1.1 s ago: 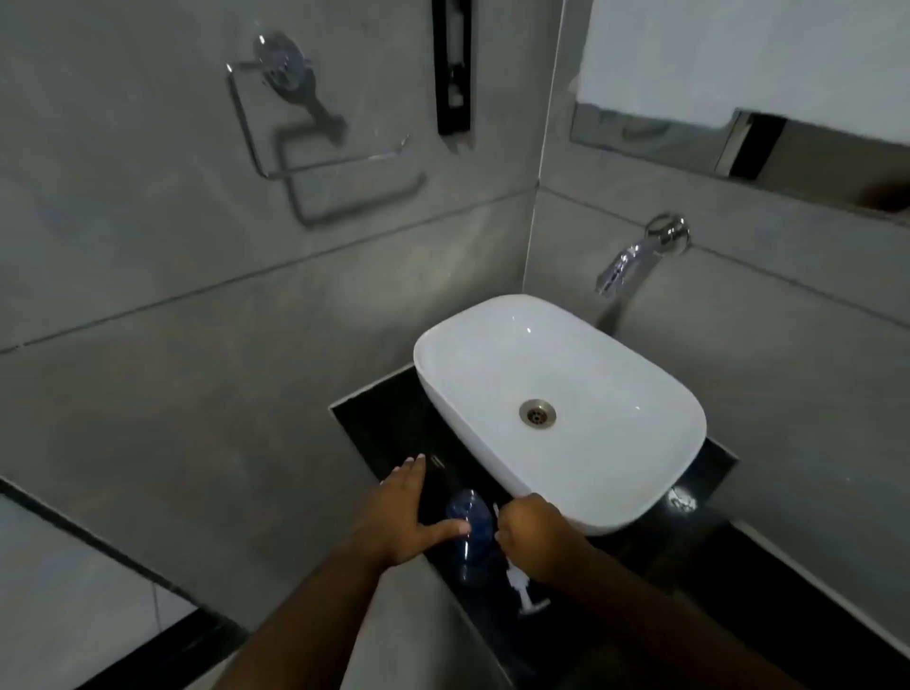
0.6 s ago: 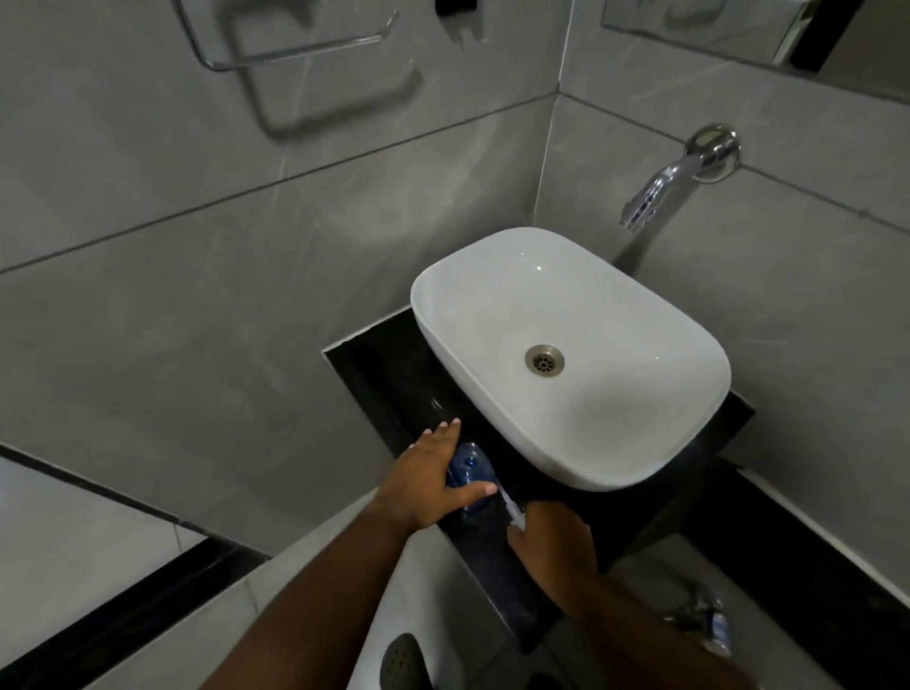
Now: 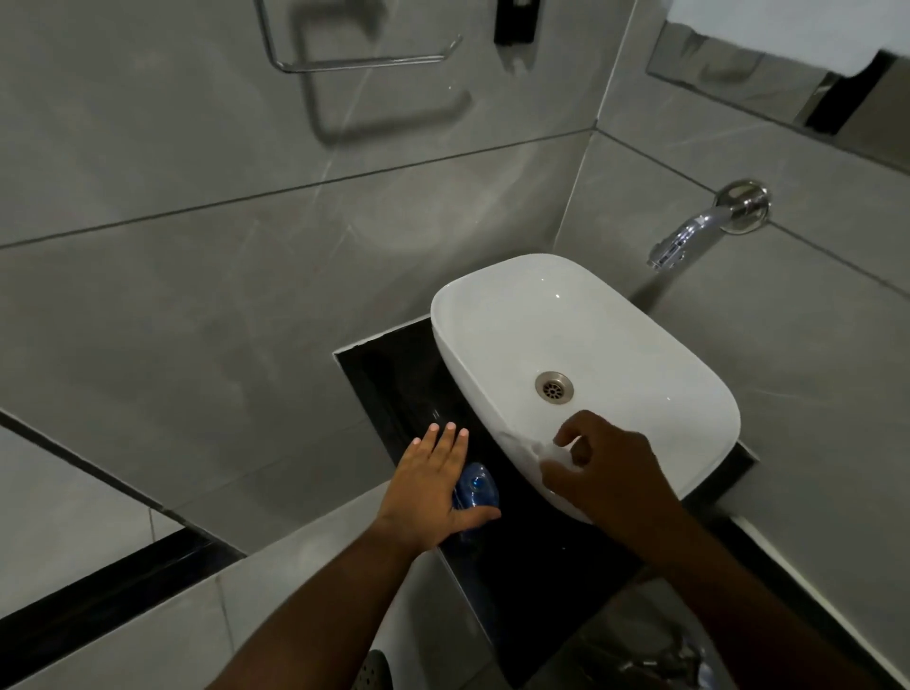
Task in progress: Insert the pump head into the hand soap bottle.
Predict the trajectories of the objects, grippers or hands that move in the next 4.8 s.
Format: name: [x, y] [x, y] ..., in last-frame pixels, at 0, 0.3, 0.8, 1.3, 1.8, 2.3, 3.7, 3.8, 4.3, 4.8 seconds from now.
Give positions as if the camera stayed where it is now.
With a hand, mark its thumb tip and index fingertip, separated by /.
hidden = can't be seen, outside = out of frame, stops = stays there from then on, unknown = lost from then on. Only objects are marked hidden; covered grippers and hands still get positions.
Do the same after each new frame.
white pump head: [557, 454] [530, 449] [486, 465] [476, 477] [480, 475] stops
right hand: [537, 464]/[558, 447] [513, 453]/[523, 443] [472, 472]/[480, 453] [474, 484]/[483, 474] [480, 493]/[481, 464] [475, 487]/[484, 475] [481, 483]/[489, 462] [480, 487]/[488, 462] [487, 485]/[483, 453] [476, 493]/[480, 469]

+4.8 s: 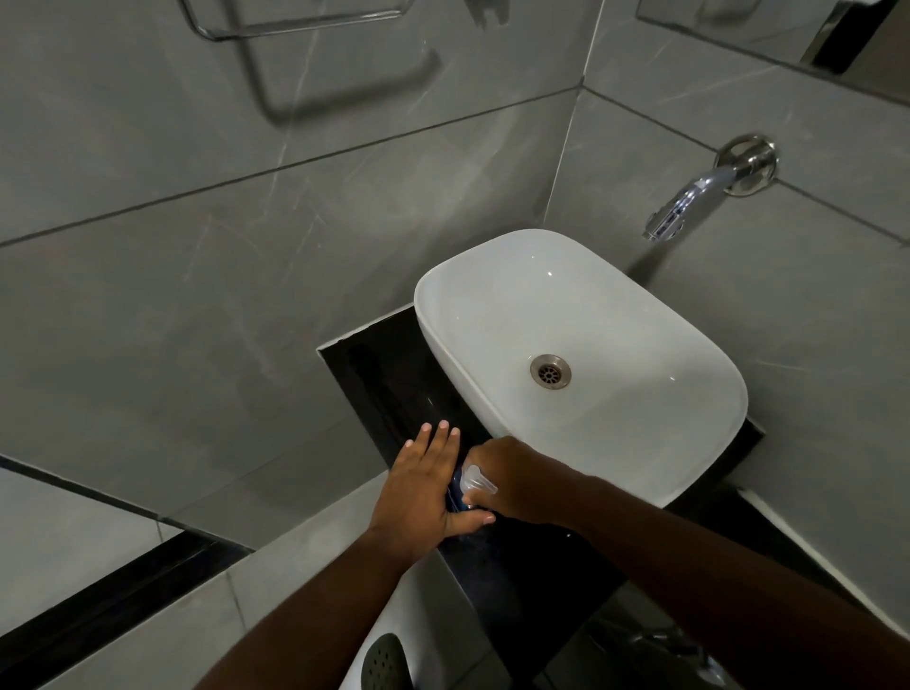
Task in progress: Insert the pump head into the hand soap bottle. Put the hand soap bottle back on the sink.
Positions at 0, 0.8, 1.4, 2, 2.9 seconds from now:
white pump head: [476, 481] [475, 482] [477, 486] [470, 479] [459, 463]
left hand: [495, 510]/[455, 426] [493, 510]/[455, 426] [495, 513]/[454, 424] [494, 512]/[454, 426] [474, 509]/[449, 453]
right hand: [470, 495]/[473, 469] [463, 491]/[470, 469] [490, 488]/[469, 464] [467, 492]/[465, 458] [477, 470]/[473, 461]

